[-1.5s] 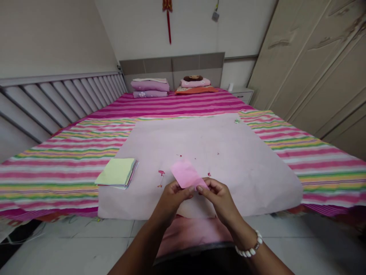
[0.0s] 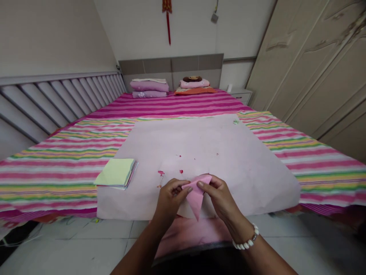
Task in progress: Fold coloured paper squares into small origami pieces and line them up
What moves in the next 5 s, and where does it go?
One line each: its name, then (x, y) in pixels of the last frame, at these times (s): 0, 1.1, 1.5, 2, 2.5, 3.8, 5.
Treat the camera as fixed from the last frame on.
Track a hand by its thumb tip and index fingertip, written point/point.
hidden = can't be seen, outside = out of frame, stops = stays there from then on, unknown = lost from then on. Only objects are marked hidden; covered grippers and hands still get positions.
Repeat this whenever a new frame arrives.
pink origami paper: (196, 192) (196, 191) (193, 197) (196, 190) (197, 194) (193, 190) (197, 183)
left hand: (192, 188)/(191, 184) (194, 188)/(189, 195) (188, 176)/(188, 180) (191, 189)/(189, 182) (192, 192)/(196, 190) (186, 192)/(191, 189) (194, 190)/(192, 186)
right hand: (198, 182)/(198, 181) (192, 191)/(198, 193) (188, 197)/(198, 201) (192, 188)/(203, 194) (198, 179)/(200, 190) (197, 189)/(191, 184) (201, 180)/(200, 183)

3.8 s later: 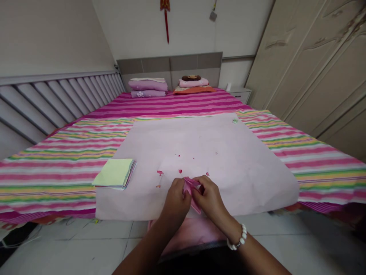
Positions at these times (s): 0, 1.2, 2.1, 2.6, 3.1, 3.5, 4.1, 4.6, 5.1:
pink origami paper: (192, 190) (195, 183) (192, 184) (193, 184) (192, 185) (191, 186) (195, 184) (195, 184) (194, 181)
left hand: (185, 192)/(190, 188) (193, 190)/(191, 186) (192, 183)/(193, 189) (194, 187)/(194, 184) (194, 185)/(195, 185) (187, 175)/(194, 187) (196, 185)/(198, 188) (198, 194)/(200, 184) (196, 189)/(194, 183)
right hand: (196, 189)/(190, 184) (199, 180)/(199, 183) (189, 191)/(193, 195) (191, 191)/(195, 196) (195, 186)/(199, 192) (194, 189)/(199, 194) (197, 183)/(196, 184) (198, 183)/(197, 182) (200, 187)/(202, 179)

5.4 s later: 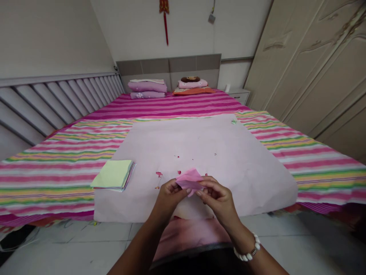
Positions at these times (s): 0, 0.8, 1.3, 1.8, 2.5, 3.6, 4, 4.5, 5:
pink origami paper: (191, 181) (195, 182) (195, 184) (196, 192) (197, 192) (193, 187) stops
left hand: (193, 189)/(191, 184) (195, 191)/(184, 177) (190, 190)/(188, 185) (189, 194)/(191, 198) (192, 193)/(196, 194) (195, 199)/(193, 185) (184, 192)/(188, 186) (187, 192)/(194, 191) (191, 187)/(189, 192)
right hand: (197, 192)/(196, 184) (196, 188)/(196, 192) (196, 191)/(196, 193) (198, 193)/(197, 191) (196, 194)/(196, 192) (196, 187)/(196, 194) (195, 187)/(195, 193) (193, 190)/(194, 192) (191, 189)/(197, 195)

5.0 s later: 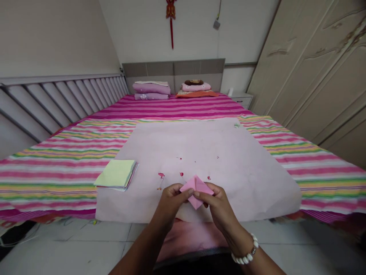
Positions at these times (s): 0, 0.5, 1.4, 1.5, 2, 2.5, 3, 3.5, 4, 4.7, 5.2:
pink origami paper: (196, 190) (196, 192) (196, 196) (197, 193) (194, 191) (197, 198) (197, 197) (192, 199) (194, 191) (196, 196) (195, 189)
left hand: (194, 188)/(192, 194) (182, 177)/(184, 180) (197, 202)/(199, 205) (199, 201)/(203, 204) (194, 192)/(194, 199) (190, 192)/(196, 191) (192, 198)/(199, 197) (195, 191)/(190, 196) (190, 185)/(189, 180) (193, 196)/(189, 203) (193, 190)/(190, 189)
right hand: (195, 191)/(200, 198) (195, 193)/(195, 195) (197, 197)/(199, 199) (199, 193)/(200, 198) (195, 193)/(198, 195) (199, 194)/(199, 192) (199, 194)/(196, 191) (193, 194)/(197, 200) (198, 189)/(199, 195) (197, 188)/(200, 198) (194, 191)/(195, 194)

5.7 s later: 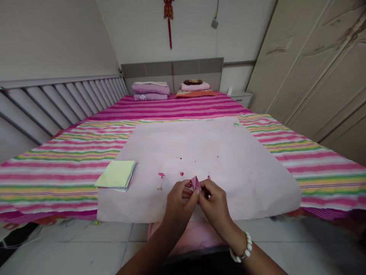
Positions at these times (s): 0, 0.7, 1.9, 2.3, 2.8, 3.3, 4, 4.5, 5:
pink origami paper: (196, 185) (195, 189) (193, 189) (195, 192) (194, 196) (196, 198) (196, 192) (197, 195) (195, 196)
left hand: (198, 191)/(195, 182) (193, 190)/(200, 181) (196, 190)/(193, 182) (193, 188)/(192, 195) (192, 188)/(194, 191) (194, 191)/(192, 197) (191, 187)/(192, 189) (192, 191)/(187, 191) (194, 193)/(194, 194)
right hand: (197, 188)/(195, 192) (201, 188)/(193, 184) (193, 192)/(195, 195) (197, 188)/(199, 192) (194, 192)/(199, 195) (196, 189)/(199, 191) (198, 191)/(197, 189) (199, 193)/(199, 186) (198, 200)/(201, 195)

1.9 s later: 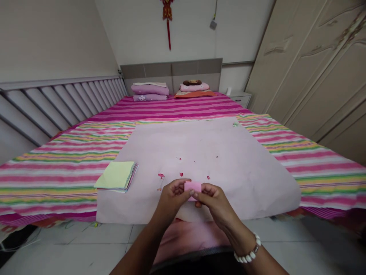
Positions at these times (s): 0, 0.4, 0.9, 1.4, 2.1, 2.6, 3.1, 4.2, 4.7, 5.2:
pink origami paper: (193, 189) (195, 192) (193, 197) (196, 198) (196, 192) (196, 195) (195, 197) (196, 192) (194, 189) (192, 190)
left hand: (195, 191)/(192, 182) (193, 189)/(192, 196) (192, 188)/(194, 192) (194, 191)/(191, 197) (191, 187)/(191, 189) (192, 192)/(186, 192) (194, 193)/(193, 195) (195, 195)/(197, 195) (195, 196)/(193, 181) (194, 189)/(192, 198)
right hand: (192, 192)/(194, 195) (196, 188)/(199, 192) (194, 193)/(198, 195) (195, 189)/(199, 191) (197, 192)/(197, 189) (199, 194)/(199, 187) (197, 201)/(200, 195) (203, 193)/(198, 188) (197, 191)/(199, 182) (197, 191)/(199, 174)

